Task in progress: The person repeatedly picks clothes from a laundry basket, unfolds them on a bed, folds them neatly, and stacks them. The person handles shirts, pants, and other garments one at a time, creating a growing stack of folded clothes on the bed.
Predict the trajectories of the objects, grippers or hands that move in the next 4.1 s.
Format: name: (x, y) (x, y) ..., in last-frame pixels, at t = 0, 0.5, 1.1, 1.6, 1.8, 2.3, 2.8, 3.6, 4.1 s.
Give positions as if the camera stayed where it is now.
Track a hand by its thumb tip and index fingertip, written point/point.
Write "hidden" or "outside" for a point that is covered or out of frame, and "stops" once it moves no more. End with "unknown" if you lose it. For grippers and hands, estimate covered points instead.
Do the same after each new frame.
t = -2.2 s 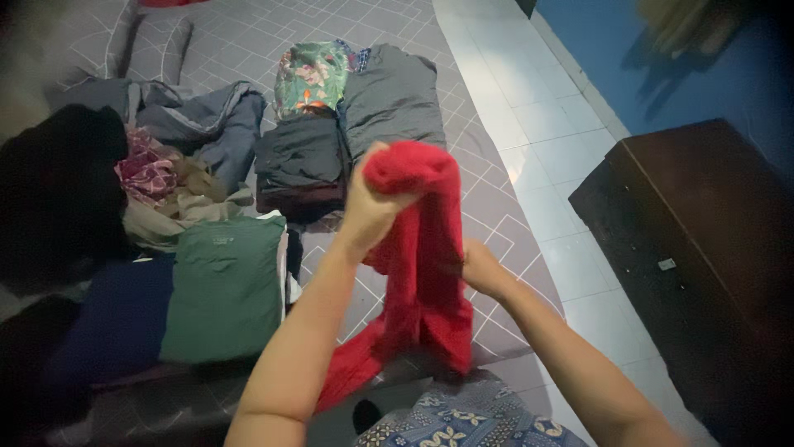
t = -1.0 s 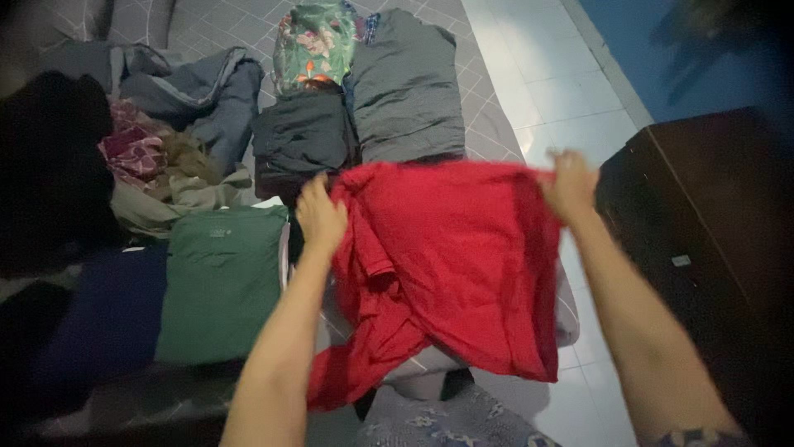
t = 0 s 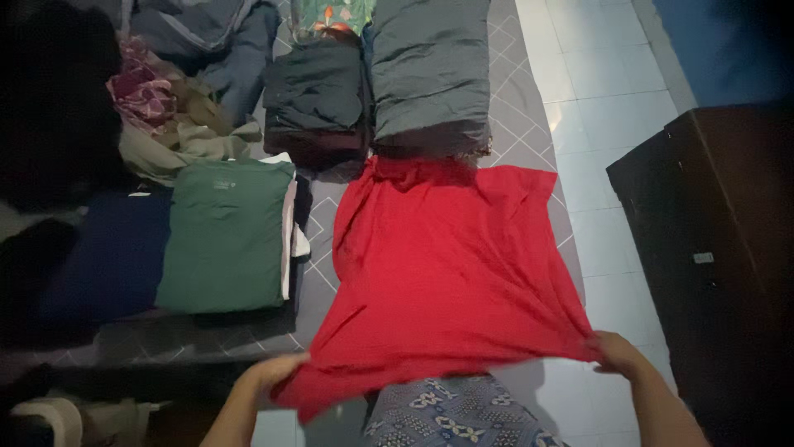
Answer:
red long-sleeved shirt: (444, 273) (450, 240) (463, 238) (462, 241) (461, 243) (460, 243) (460, 249) (454, 245) (449, 257)
left hand: (317, 355)/(320, 373) (344, 241)/(361, 241) (375, 293)/(355, 278) (356, 292)/(343, 288) (352, 297)/(342, 296) (348, 261)/(339, 249) (378, 209)/(351, 194) (371, 180)/(369, 178) (344, 268)/(352, 265)
right hand: (583, 339)/(581, 341) (589, 256)/(578, 250) (411, 328)/(420, 332) (490, 283)/(488, 279) (539, 253)/(542, 253) (549, 234)/(560, 221) (520, 190)/(521, 166) (515, 184)/(512, 172) (564, 257)/(555, 247)

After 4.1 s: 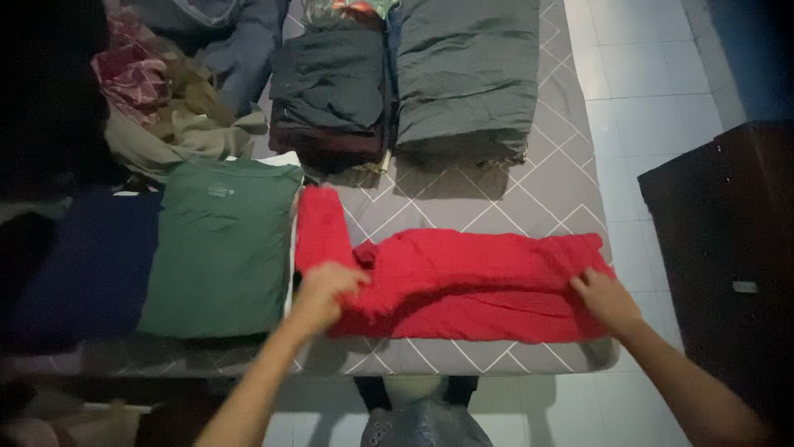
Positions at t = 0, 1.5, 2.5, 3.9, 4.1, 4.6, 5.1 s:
red long-sleeved shirt: (459, 283) (466, 281) (467, 285) (343, 324) (207, 319) (120, 296) (132, 308)
left hand: (341, 294)/(351, 292) (377, 248)/(369, 241) (362, 251)/(349, 238) (305, 310)/(303, 292) (231, 298)/(208, 274) (173, 314)/(169, 293) (167, 314)/(165, 306)
right hand: (585, 290)/(576, 277) (371, 396)/(368, 375) (571, 300)/(596, 314) (401, 280)/(405, 267) (303, 240)/(317, 205) (213, 306)/(197, 289) (221, 315)/(205, 299)

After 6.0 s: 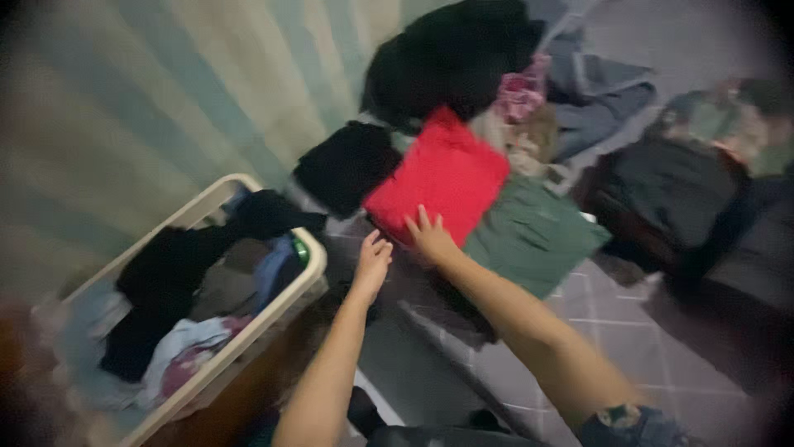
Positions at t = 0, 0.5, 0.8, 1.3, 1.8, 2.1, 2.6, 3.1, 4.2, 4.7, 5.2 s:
red long-sleeved shirt: (437, 180) (452, 198) stops
gray-brown garment: (230, 283) (251, 285) (217, 289) (8, 147) (299, 114) (531, 158) (763, 371) (778, 390) outside outside outside
left hand: (387, 246)/(377, 233) (265, 311)/(248, 298) (216, 303)/(213, 302) (24, 123)/(32, 102) outside outside outside (764, 275)/outside outside outside outside
right hand: (417, 232)/(410, 205) (303, 273)/(298, 253) (314, 289)/(304, 265) (227, 271)/(237, 212) (441, 154)/(440, 138) (684, 241)/(649, 223) outside outside outside outside outside

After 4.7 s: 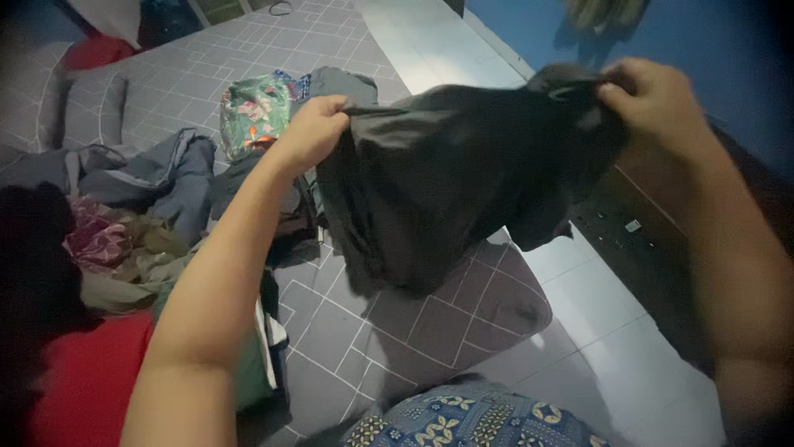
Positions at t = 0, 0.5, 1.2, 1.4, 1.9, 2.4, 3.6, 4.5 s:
gray-brown garment: (453, 174) (407, 209) (369, 215) (350, 215) (344, 262) (372, 318) (251, 202) (235, 129)
left hand: (346, 117)/(353, 119) (413, 146)/(399, 110) (349, 176)/(313, 129) (342, 208)/(311, 174) (320, 295)/(332, 269) (377, 377)/(388, 356) (244, 255)/(247, 252) (208, 243)/(202, 238)
right hand: (605, 93)/(602, 88) (439, 113)/(434, 110) (379, 153)/(378, 137) (327, 142)/(324, 129) (403, 259)/(371, 247) (410, 308)/(409, 311) (270, 175)/(273, 177) (194, 237)/(173, 207)

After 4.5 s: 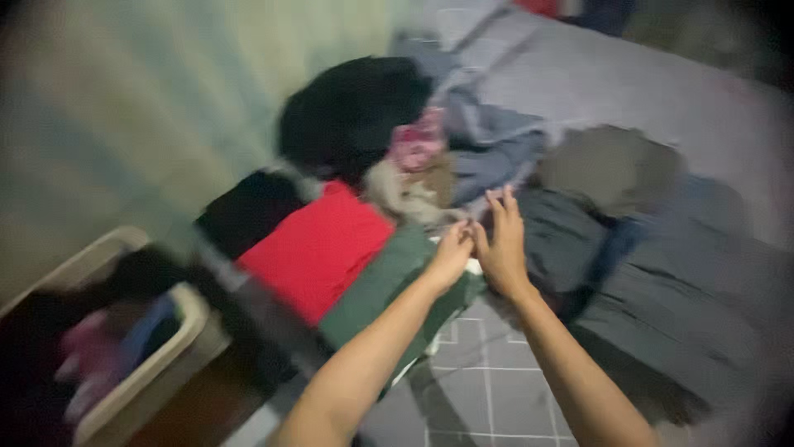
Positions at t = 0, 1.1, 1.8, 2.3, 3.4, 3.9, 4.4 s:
dark navy shirt with white tags: hidden outside (59, 391) (142, 299) (466, 377) (535, 425) outside
left hand: (471, 233)/(470, 220) (97, 415)/(73, 409) (63, 393)/(70, 395) (24, 396)/outside (450, 301)/(476, 310) (501, 275)/(529, 293) (551, 436)/(595, 341)
right hand: (476, 228)/(493, 196) (146, 392)/(121, 368) (100, 399)/(91, 355) (137, 304)/(164, 282) outside/(547, 391) (623, 444)/(622, 418) (649, 434)/(624, 403)

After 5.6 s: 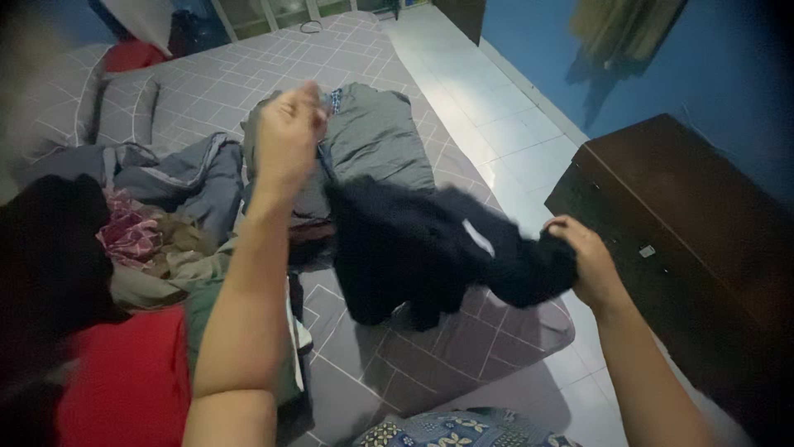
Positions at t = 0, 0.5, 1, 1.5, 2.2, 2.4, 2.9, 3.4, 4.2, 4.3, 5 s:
dark navy shirt with white tags: (428, 248) (484, 294) (451, 260) (464, 258) (502, 211) (451, 270) (415, 298) (416, 303) (429, 319) (428, 310) (433, 316)
left hand: (323, 90)/(330, 121) (473, 283)/(476, 247) (442, 231)/(432, 206) (397, 253)/(394, 230) (399, 239)/(398, 230) (355, 299)/(364, 301) (355, 363)/(336, 377) (349, 369)/(339, 381) (340, 375)/(352, 383) (337, 357)/(347, 359) (387, 307)/(381, 289)
right hand: (544, 238)/(539, 240) (494, 203)/(486, 203) (498, 226)/(498, 216) (566, 206)/(554, 187) (568, 89)/(562, 60) (414, 175)/(407, 156) (476, 320)/(498, 304) (485, 314)/(492, 327) (528, 322)/(549, 326) (516, 306)/(534, 309) (460, 263)/(451, 241)

